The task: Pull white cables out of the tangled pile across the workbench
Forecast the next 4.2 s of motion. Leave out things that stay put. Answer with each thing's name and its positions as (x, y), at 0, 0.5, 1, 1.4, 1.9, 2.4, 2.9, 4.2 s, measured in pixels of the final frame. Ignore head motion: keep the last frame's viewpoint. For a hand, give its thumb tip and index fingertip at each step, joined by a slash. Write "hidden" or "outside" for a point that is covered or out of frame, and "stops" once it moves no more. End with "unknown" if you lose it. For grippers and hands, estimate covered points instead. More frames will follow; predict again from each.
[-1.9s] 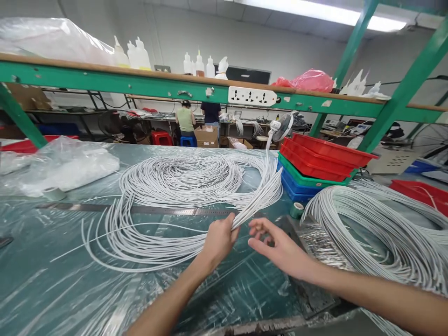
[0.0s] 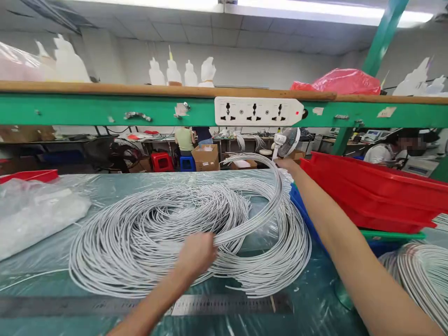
bundle of white cables: hidden (290, 236) (283, 253) (288, 249) (288, 247) (287, 240) (305, 239) (288, 266)

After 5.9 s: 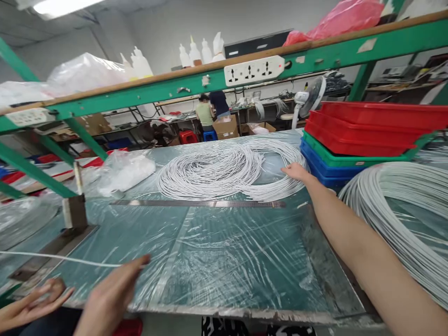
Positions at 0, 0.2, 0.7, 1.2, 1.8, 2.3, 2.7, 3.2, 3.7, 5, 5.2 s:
single white cable: hidden (129, 252) (180, 252) (201, 251) (242, 244) (227, 244) (200, 240) (210, 242) (184, 243) stops
right hand: (283, 168)/(289, 174) (286, 165)/(290, 171) (289, 166)/(294, 171) (287, 164)/(291, 169) (284, 161)/(288, 166) (280, 166)/(285, 170) (283, 163)/(285, 167) (286, 160)/(287, 163) stops

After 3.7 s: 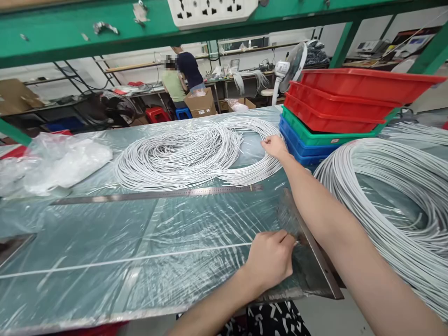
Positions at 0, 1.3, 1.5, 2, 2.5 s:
single white cable: (137, 259) (134, 258) (134, 260) (133, 261) (127, 267)

